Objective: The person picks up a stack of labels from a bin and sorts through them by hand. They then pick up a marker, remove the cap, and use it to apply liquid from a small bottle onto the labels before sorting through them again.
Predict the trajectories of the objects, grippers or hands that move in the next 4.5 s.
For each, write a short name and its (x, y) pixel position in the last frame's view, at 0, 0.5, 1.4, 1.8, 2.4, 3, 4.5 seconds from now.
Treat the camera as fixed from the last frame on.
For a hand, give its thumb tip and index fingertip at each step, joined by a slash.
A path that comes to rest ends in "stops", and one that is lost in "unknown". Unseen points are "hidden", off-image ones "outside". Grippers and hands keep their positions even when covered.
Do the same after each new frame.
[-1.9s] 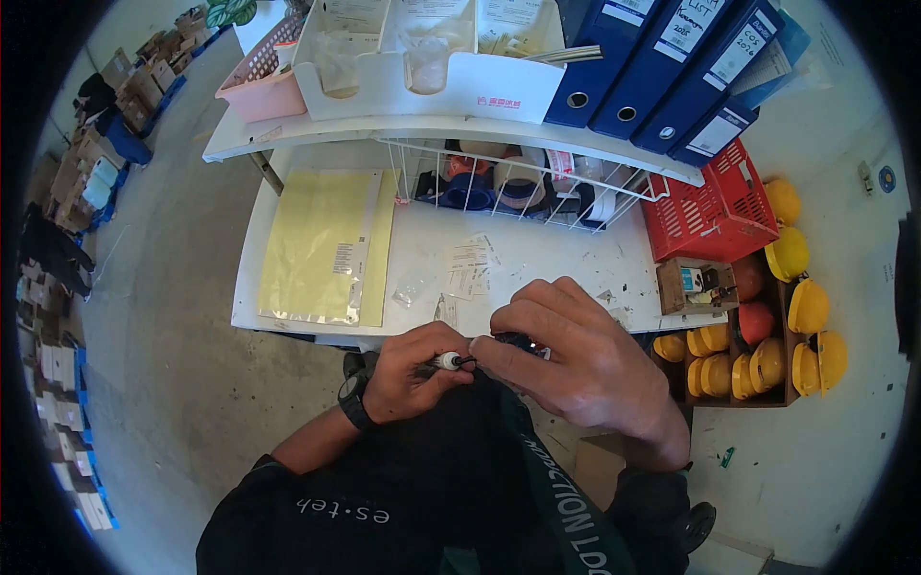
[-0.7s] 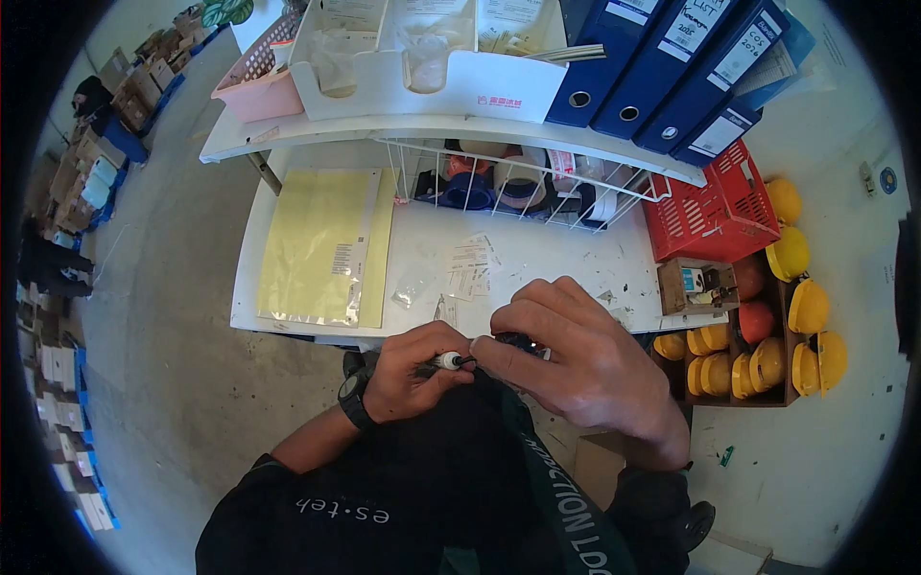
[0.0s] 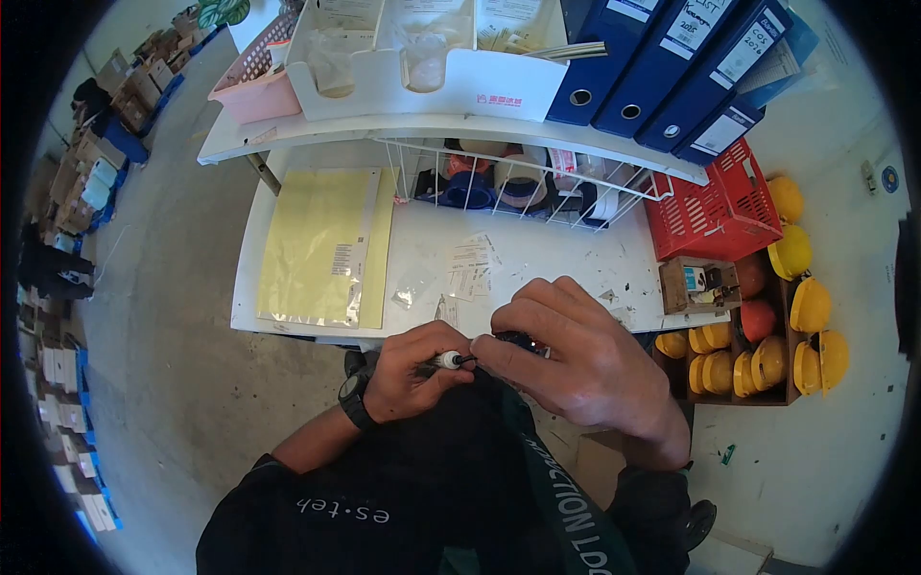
white marker with black cap: (448, 359) (447, 360) (447, 358) (445, 360) (434, 351) (432, 339) (467, 326)
small black ink bottle: (519, 345) (519, 343) (517, 339) (515, 339) (537, 311) (561, 278) (558, 281)
left hand: (473, 375)/(469, 354) (472, 375)/(469, 354) (471, 374)/(468, 353) (471, 374)/(468, 354) (462, 367)/(454, 351) (462, 351)/(456, 336) (469, 336)/(471, 314)

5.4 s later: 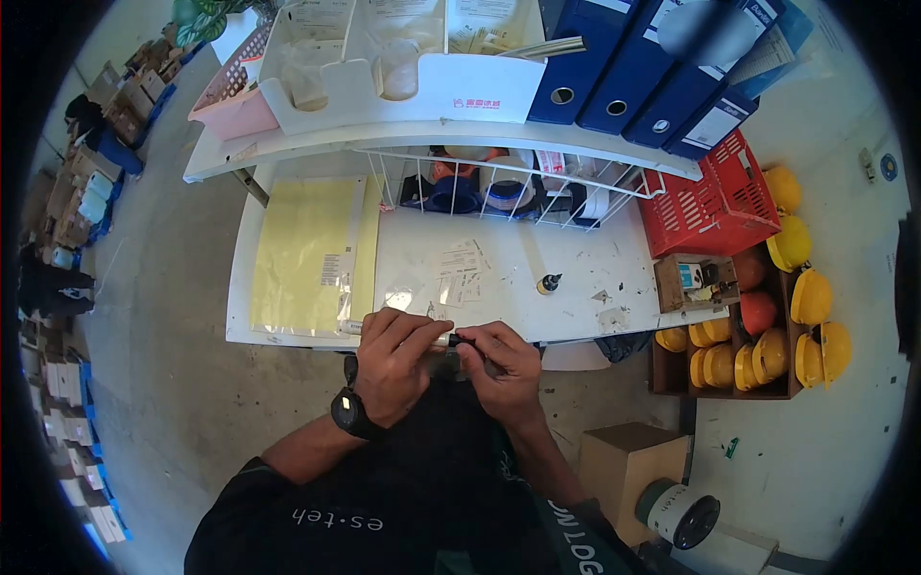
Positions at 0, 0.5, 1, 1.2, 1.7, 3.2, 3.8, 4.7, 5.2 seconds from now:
white marker with black cap: (440, 339) (448, 341) (291, 339) (239, 326) (244, 327) (248, 335) (436, 331) (443, 326) (443, 329)
stack of white labels: (459, 272) (459, 272) (459, 272) (459, 272) (459, 272) (459, 272) (467, 296) (478, 310) (477, 316)
left hand: (429, 345)/(446, 323) (434, 349)/(446, 328) (311, 329)/(301, 327) (266, 318)/(239, 322) (267, 313)/(239, 324) (259, 324)/(246, 326) (442, 337)/(439, 309) (452, 334)/(447, 303) (450, 334)/(443, 305)
right hand: (462, 346)/(461, 329) (474, 344)/(465, 322) (399, 339)/(381, 306) (304, 357)/(299, 309) (329, 361)/(309, 322) (441, 233)/(439, 214) (468, 288)/(482, 271) (491, 298)/(498, 278) (481, 315)/(505, 292)

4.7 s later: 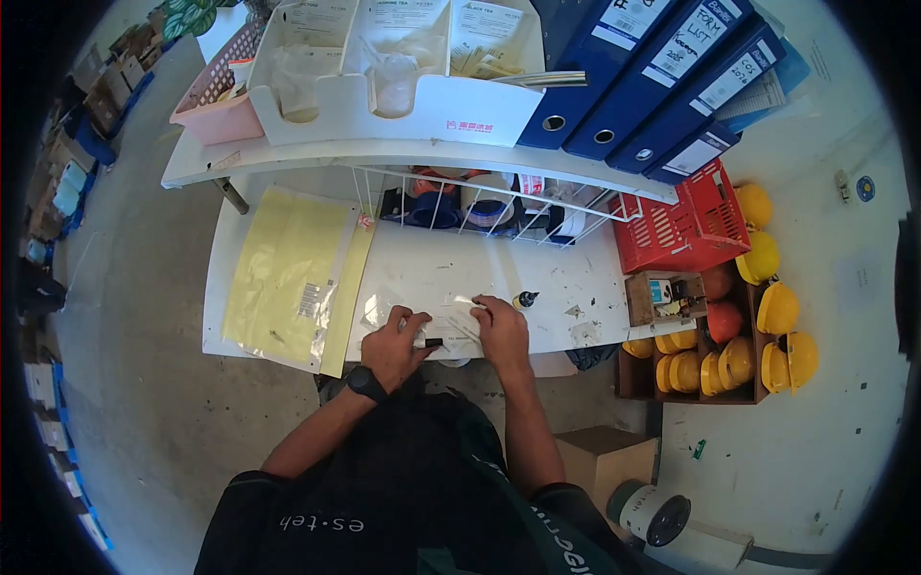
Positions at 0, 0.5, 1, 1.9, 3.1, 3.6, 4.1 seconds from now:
white marker with black cap: (423, 342) (423, 345) (426, 325) (400, 324) (408, 330) (398, 330) (391, 333)
stack of white labels: (456, 325) (455, 331) (470, 319) (444, 323) (445, 328) stops
left hand: (432, 350)/(427, 319) (429, 349)/(423, 322) (442, 330)/(436, 317) (430, 326)/(426, 319) (439, 338)/(432, 323) (428, 328)/(427, 322) (424, 330)/(420, 326)
right hand: (470, 315)/(477, 294) (459, 330)/(482, 308) (479, 306)/(484, 297) (460, 324)/(456, 317) (476, 322)/(470, 313) (459, 329)/(460, 317) (468, 329)/(468, 312)

